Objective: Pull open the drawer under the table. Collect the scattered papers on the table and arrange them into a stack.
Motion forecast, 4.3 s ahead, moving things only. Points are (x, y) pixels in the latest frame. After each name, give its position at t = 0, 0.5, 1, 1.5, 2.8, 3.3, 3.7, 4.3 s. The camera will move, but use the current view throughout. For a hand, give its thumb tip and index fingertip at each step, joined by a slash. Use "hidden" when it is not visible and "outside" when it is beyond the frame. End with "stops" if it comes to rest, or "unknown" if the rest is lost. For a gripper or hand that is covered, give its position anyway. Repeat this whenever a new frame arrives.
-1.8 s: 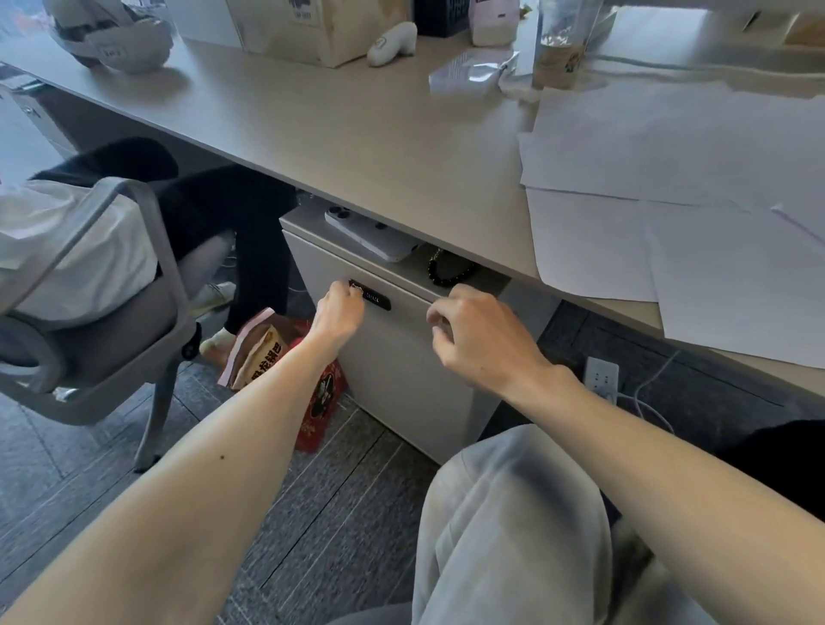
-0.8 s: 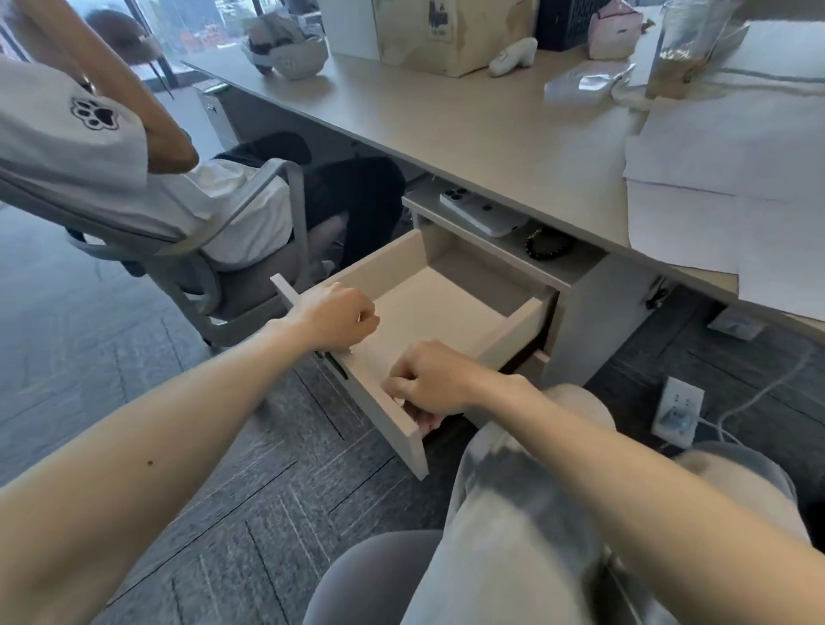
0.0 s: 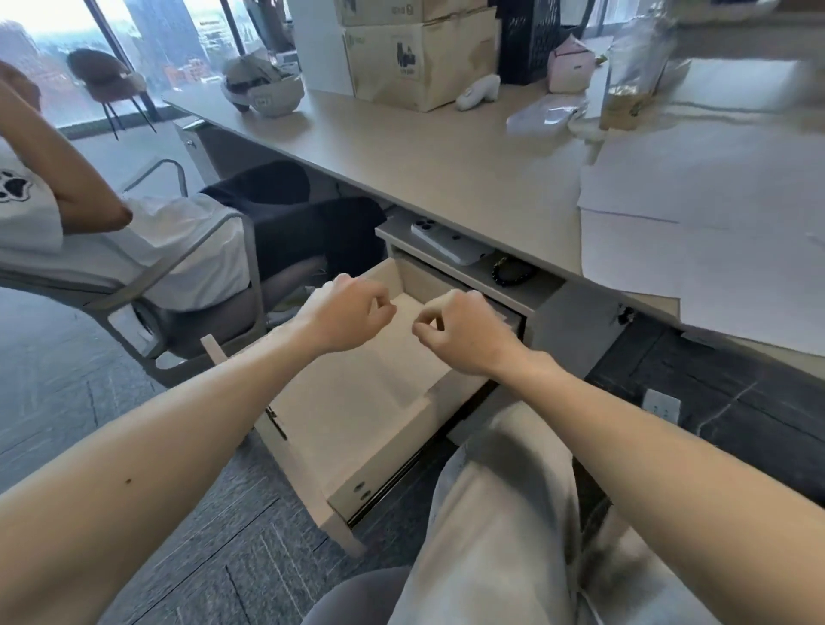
white paper sheets: (709, 225) (709, 225) (709, 225) outside outside outside outside outside
left hand: (391, 306)/(384, 320) (674, 174)/(641, 201) outside/(752, 178) (769, 194)/(721, 172) outside outside outside outside
right hand: (417, 324)/(411, 339) (789, 205)/(768, 214) outside outside outside outside outside outside

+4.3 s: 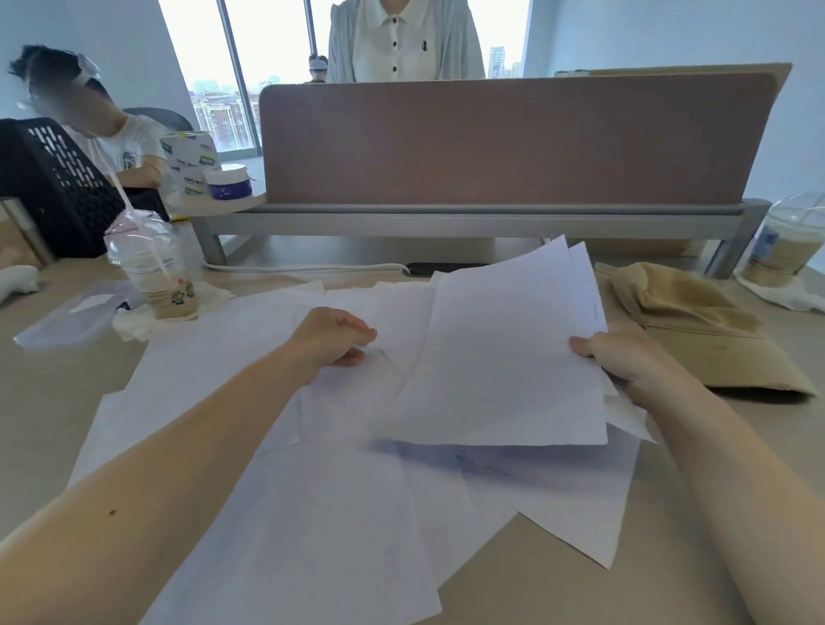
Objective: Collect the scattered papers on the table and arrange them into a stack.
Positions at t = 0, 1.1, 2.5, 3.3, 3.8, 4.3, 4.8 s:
white paper sheets: (503, 354) (501, 348) (282, 408) (332, 479) (313, 448) (330, 404) (299, 412)
left hand: (375, 336)/(368, 338) (442, 308)/(451, 312) (202, 416)/(173, 399) (231, 393)/(222, 380) (258, 382)/(233, 340) (238, 350)/(207, 349) (278, 357)/(259, 354)
right hand: (568, 342)/(571, 346) (559, 342)/(554, 334) (421, 333)/(418, 326) (439, 397)/(434, 387) (437, 362)/(430, 363) (448, 338)/(455, 333) (416, 366)/(406, 359)

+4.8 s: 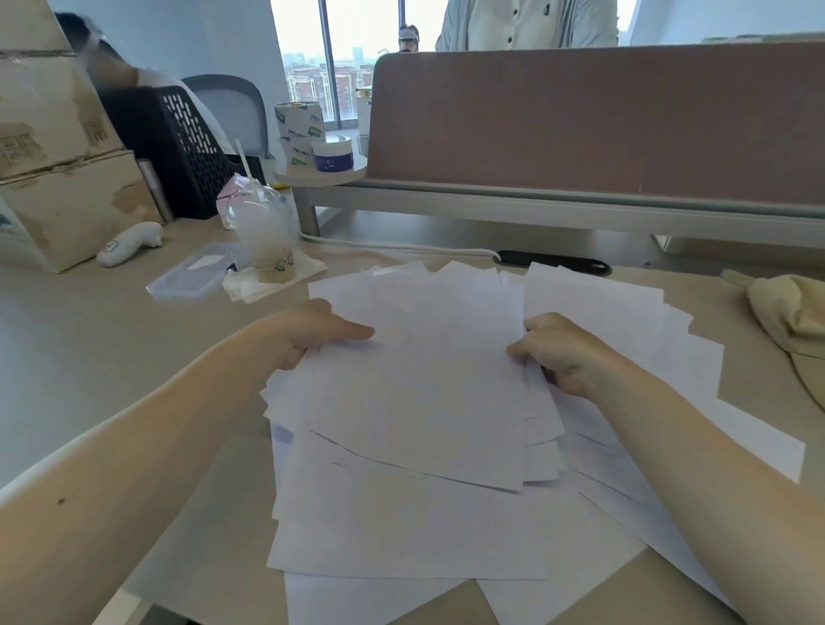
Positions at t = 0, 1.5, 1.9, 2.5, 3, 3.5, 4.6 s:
white paper sheets: (419, 399) (425, 387) (438, 397) (458, 421) (471, 407) (480, 415) (457, 346)
left hand: (377, 335)/(354, 329) (363, 341)/(369, 326) (389, 355)/(395, 334) (365, 334)/(346, 342) (384, 368)/(386, 350) (374, 342)/(384, 344) (396, 327)/(398, 308)
right hand: (514, 362)/(501, 354) (556, 343)/(553, 334) (538, 334)/(534, 336) (594, 320)/(594, 321) (555, 356)/(585, 358) (572, 357)/(602, 364) (505, 321)/(509, 317)

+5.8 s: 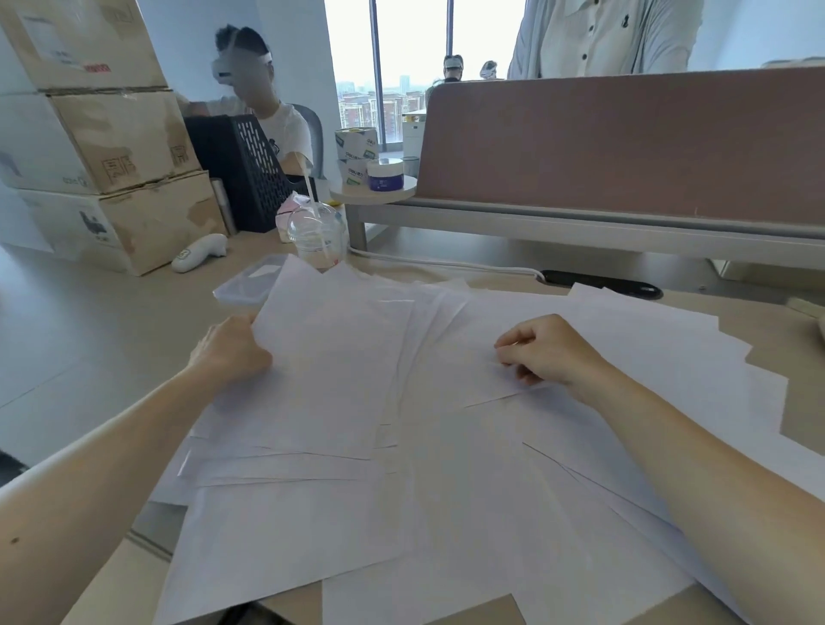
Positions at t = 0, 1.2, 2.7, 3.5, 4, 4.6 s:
white paper sheets: (329, 393) (593, 411) (585, 414) (697, 445) (734, 428) (731, 427)
left hand: (268, 358)/(262, 327) (573, 390)/(601, 387) (489, 288)/(504, 300) (607, 317)/(577, 297) (558, 324)/(534, 323) (537, 302)/(523, 257)
right hand: (503, 356)/(497, 354) (666, 339)/(669, 365) (741, 432)/(720, 408) (772, 436)/(779, 427) outside outside

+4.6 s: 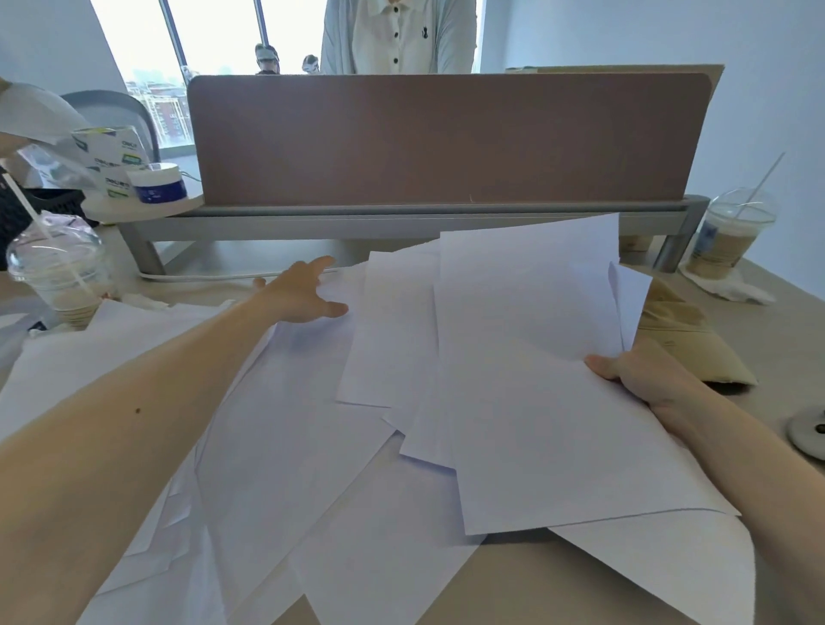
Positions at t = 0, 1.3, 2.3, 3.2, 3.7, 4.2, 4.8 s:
white paper sheets: (516, 380) (392, 375) (241, 444) (321, 374) (377, 337) (338, 358) (200, 430)
left hand: (349, 303)/(331, 259) (255, 325)/(262, 356) (11, 436)/outside (16, 414)/(19, 394) (23, 378)/(12, 370) (147, 351)/(168, 360) (0, 405)/(30, 418)
right hand: (581, 362)/(586, 362) (461, 363)/(458, 356) (362, 370)/(359, 368) (430, 331)/(438, 332) (499, 301)/(510, 301) (431, 313)/(439, 318) (304, 366)/(307, 365)

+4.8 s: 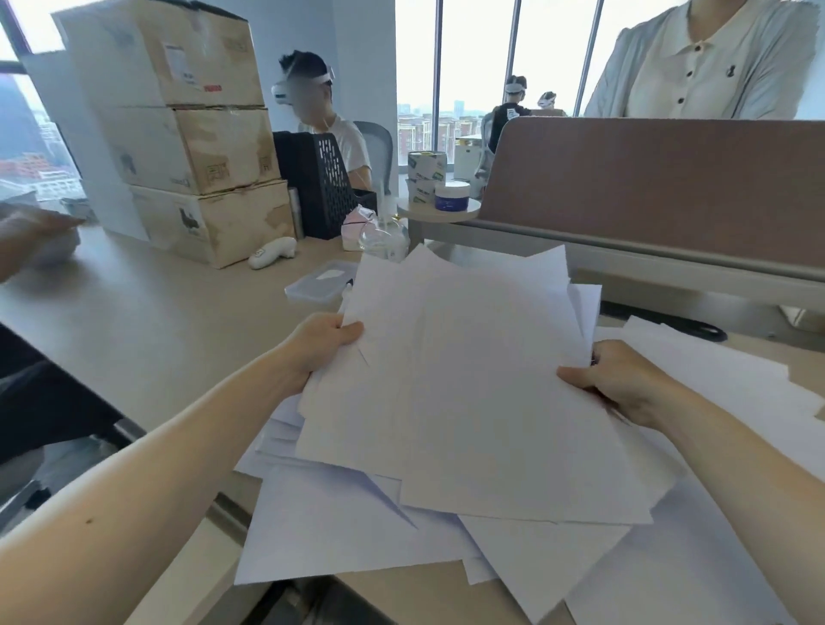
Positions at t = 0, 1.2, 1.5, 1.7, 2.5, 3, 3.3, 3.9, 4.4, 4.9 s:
white paper sheets: (464, 393) (435, 392) (436, 406) (440, 402) (405, 385) (384, 398) (377, 404) (495, 423) (523, 425) (596, 433)
left hand: (361, 327)/(371, 341) (342, 337)/(338, 355) (356, 320)/(345, 355) (375, 332)/(367, 350) (342, 346)/(355, 327) (334, 361)/(328, 349) (350, 365)/(349, 342) (478, 414)/(463, 351) (426, 369)/(451, 322) (546, 383)/(526, 343)
right hand: (557, 373)/(557, 373) (529, 353)/(548, 347) (508, 369)/(527, 363) (512, 363)/(532, 352) (511, 360)/(526, 362) (486, 379)/(500, 389) (475, 402)/(471, 390) (589, 399)/(612, 397) (605, 413)/(618, 411) (696, 410)/(720, 418)

